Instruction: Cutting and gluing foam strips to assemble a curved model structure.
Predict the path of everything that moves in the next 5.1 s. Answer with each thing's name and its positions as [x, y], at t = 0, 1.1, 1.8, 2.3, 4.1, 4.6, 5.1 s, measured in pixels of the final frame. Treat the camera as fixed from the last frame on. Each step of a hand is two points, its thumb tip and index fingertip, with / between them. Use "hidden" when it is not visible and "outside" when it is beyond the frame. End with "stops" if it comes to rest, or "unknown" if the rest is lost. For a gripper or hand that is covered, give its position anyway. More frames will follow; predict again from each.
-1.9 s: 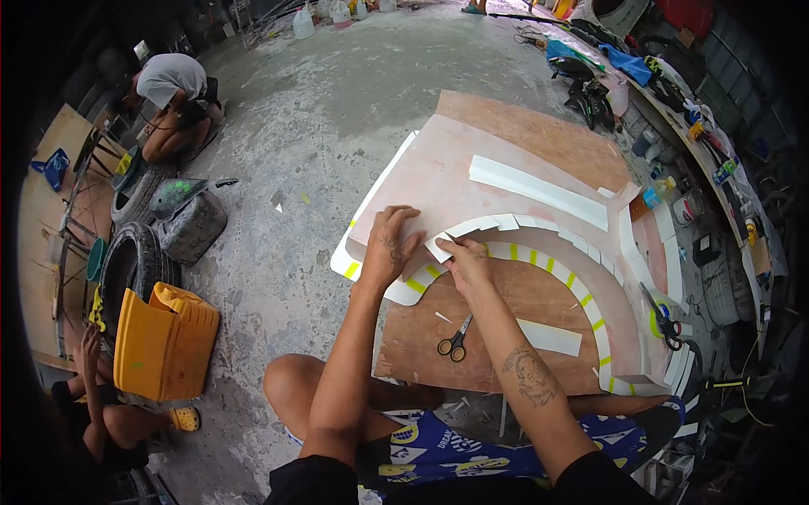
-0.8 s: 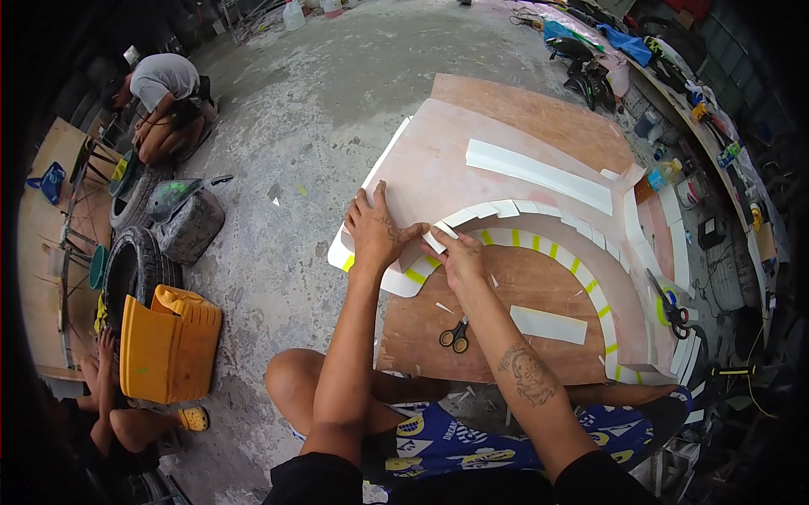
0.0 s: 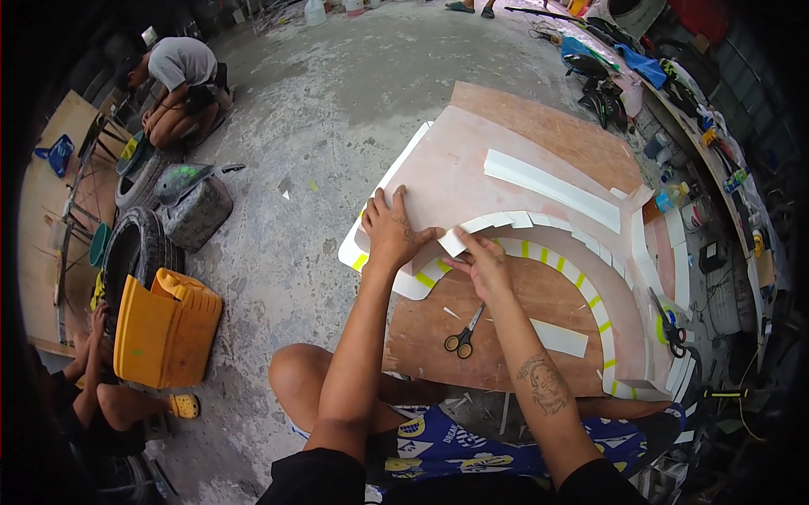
small black and yellow scissors: [463, 337] [471, 320] [464, 330] [479, 307] [489, 255] stops
left hand: [440, 235]/[399, 188] [464, 339]/[460, 327] [456, 340]/[451, 336] [492, 318]/[483, 312] [499, 248]/[498, 268] stops
right hand: [459, 231]/[456, 234] [467, 220]/[468, 221] [468, 219]/[465, 224] [469, 228]/[470, 231] stops

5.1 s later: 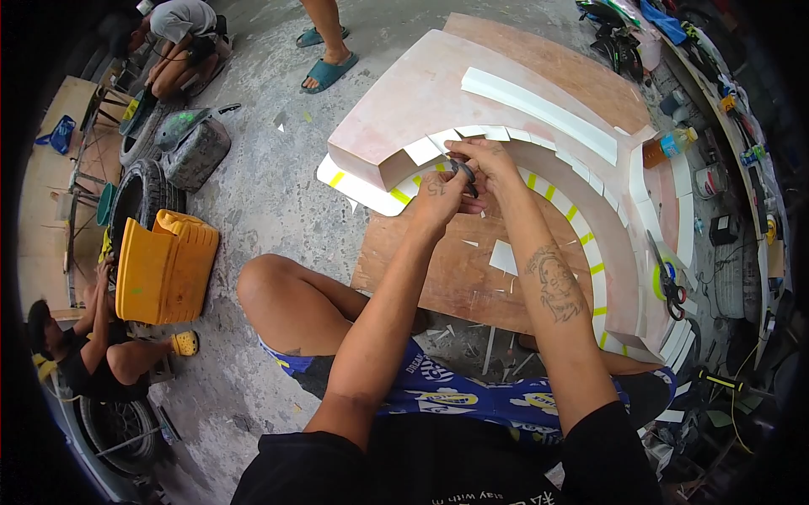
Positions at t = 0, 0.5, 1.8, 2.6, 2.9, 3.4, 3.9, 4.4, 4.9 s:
small black and yellow scissors: [460, 167] [460, 169] [461, 249] [464, 267] stops
left hand: [471, 162]/[477, 183] [477, 163]/[481, 183] [462, 267]/[449, 252] [461, 274]/[452, 267] [459, 264]/[453, 258] [508, 173]/[500, 125] [429, 115]/[432, 85] [315, 101]/[315, 106] [344, 96]/[347, 108]
right hand: [446, 144]/[454, 146] [448, 143]/[456, 148] [451, 136]/[449, 152] [457, 160]/[481, 121] [475, 163]/[501, 121] [527, 181]/[545, 143] [609, 200]/[630, 165] [680, 271]/[680, 268] [607, 279]/[637, 249]

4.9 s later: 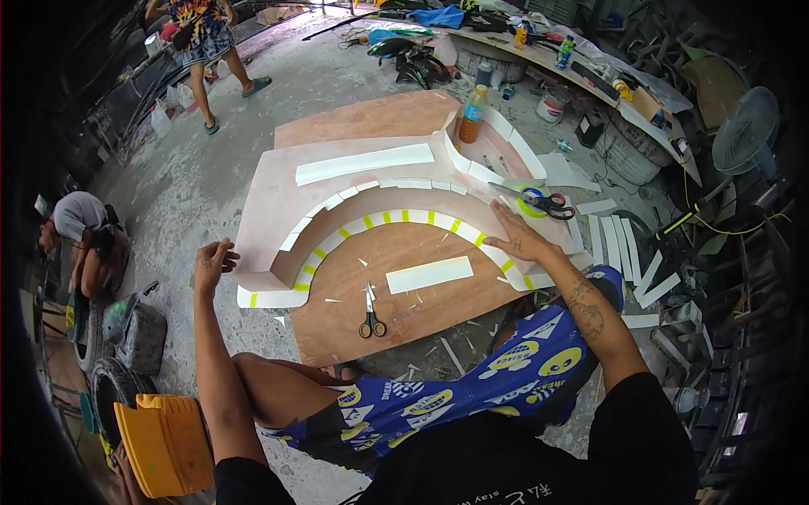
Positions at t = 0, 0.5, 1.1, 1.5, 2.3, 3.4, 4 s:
left hand: [226, 237]/[233, 246] [236, 236]/[240, 244] [416, 297]/[407, 273] stops
right hand: [488, 240]/[497, 201] [498, 224]/[512, 202] [439, 504]/[388, 488] outside [542, 250]/[540, 246] [539, 244]/[527, 230] [490, 241]/[505, 207]

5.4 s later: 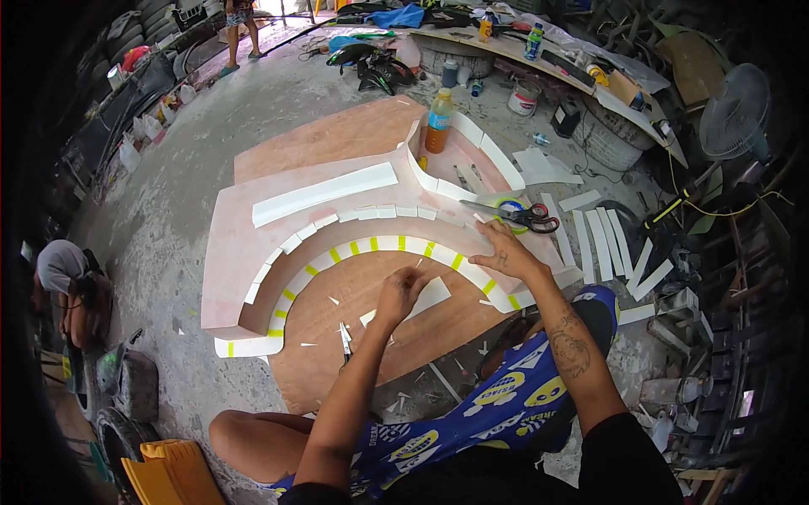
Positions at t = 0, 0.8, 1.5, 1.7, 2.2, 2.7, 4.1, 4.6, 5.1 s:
left hand: [424, 279]/[417, 276] [460, 236]/[463, 242] [461, 238]/[462, 243] [459, 239]/[461, 242] [462, 236]/[463, 242] stops
right hand: [470, 259]/[477, 221] [479, 244]/[470, 227] [476, 249]/[469, 228] [468, 255]/[471, 230] [470, 253]/[472, 230] [477, 228]/[478, 224] stops

